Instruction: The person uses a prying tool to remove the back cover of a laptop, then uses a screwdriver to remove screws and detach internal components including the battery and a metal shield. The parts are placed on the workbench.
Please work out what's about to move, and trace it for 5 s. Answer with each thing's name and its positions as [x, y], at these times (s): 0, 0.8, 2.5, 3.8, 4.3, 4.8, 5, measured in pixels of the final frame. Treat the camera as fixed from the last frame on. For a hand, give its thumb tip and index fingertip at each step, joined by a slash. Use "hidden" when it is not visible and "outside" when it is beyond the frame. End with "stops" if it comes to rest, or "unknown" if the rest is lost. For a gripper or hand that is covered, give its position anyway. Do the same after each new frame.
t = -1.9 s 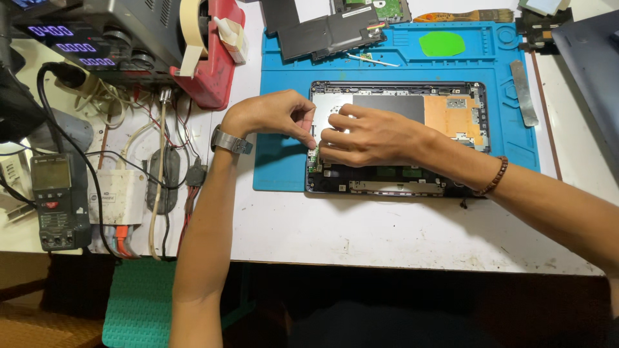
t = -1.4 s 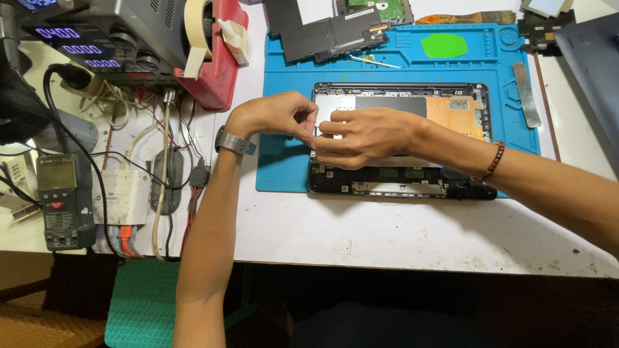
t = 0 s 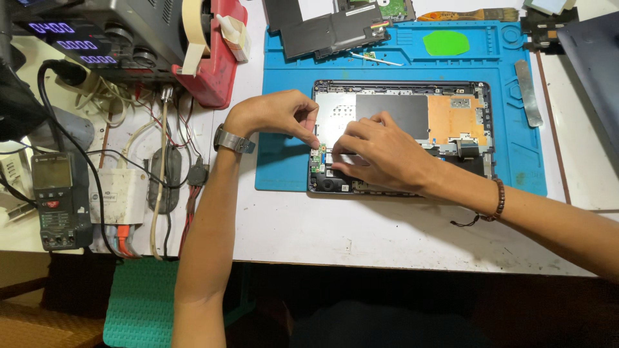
silver flat ribbon cable: [350, 160] [421, 65] [415, 65] stops
left hand: [318, 149]/[308, 136] [321, 148]/[305, 134] [323, 142]/[308, 131] [382, 121]/[382, 124] [364, 114]/[365, 114] [404, 142]/[409, 135] [402, 143]/[408, 139]
right hand: [338, 168]/[340, 155] [365, 83]/[366, 73] outside [435, 148]/[438, 149] [431, 140]/[440, 143] [413, 140]/[421, 136] [413, 139]/[424, 137]

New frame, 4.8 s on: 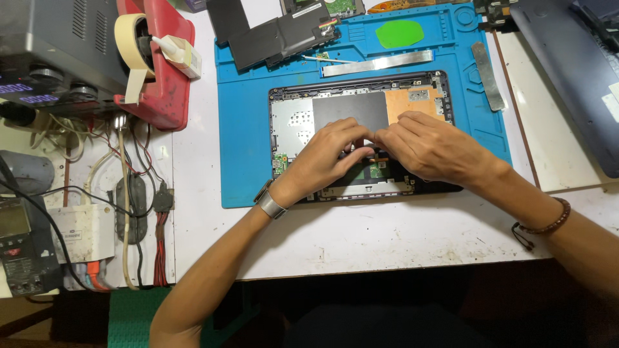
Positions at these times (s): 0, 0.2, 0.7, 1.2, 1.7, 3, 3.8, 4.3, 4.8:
left hand: [371, 149]/[376, 141] [370, 150]/[375, 145] [369, 148]/[383, 130] [343, 149]/[350, 149] [332, 157]/[335, 156] [325, 159]/[328, 161] [328, 163]/[330, 161] [328, 165]/[330, 162] [328, 163]/[324, 164]
right hand: [381, 145]/[389, 140] [381, 144]/[392, 140] [370, 145]/[379, 140] [376, 129]/[363, 118] [368, 172]/[360, 166] [366, 169]/[361, 165] [364, 177]/[360, 175] [373, 163]/[365, 159] [401, 146]/[405, 148]

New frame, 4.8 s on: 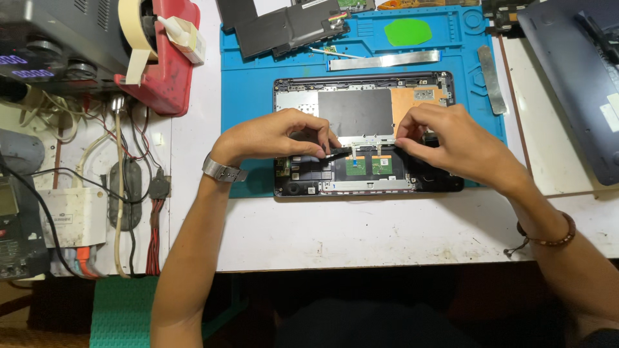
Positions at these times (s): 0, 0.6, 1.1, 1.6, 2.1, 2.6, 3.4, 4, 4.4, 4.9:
thin white ribbon cable: [379, 147] [381, 135] [380, 135] [378, 137] [379, 135] [378, 136] [376, 136] [374, 137] [371, 137] [377, 133]
right hand: [400, 144]/[405, 145] [379, 142]/[376, 127] [382, 139]/[373, 120] [384, 141]/[375, 128] [386, 138]/[376, 128] [386, 136]/[375, 128] [384, 134]/[375, 129] [381, 131]/[380, 129] [382, 129]/[383, 131] [375, 138]/[370, 117]

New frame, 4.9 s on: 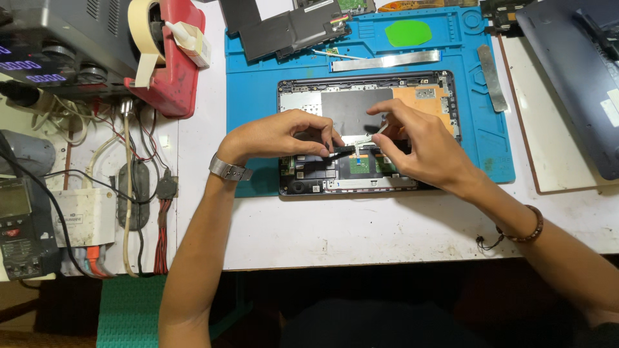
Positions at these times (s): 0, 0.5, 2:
thin white ribbon cable: [381, 130] hidden [374, 149]
right hand: [379, 136]/[374, 115] [373, 142]/[369, 141] [364, 156]/[367, 155]

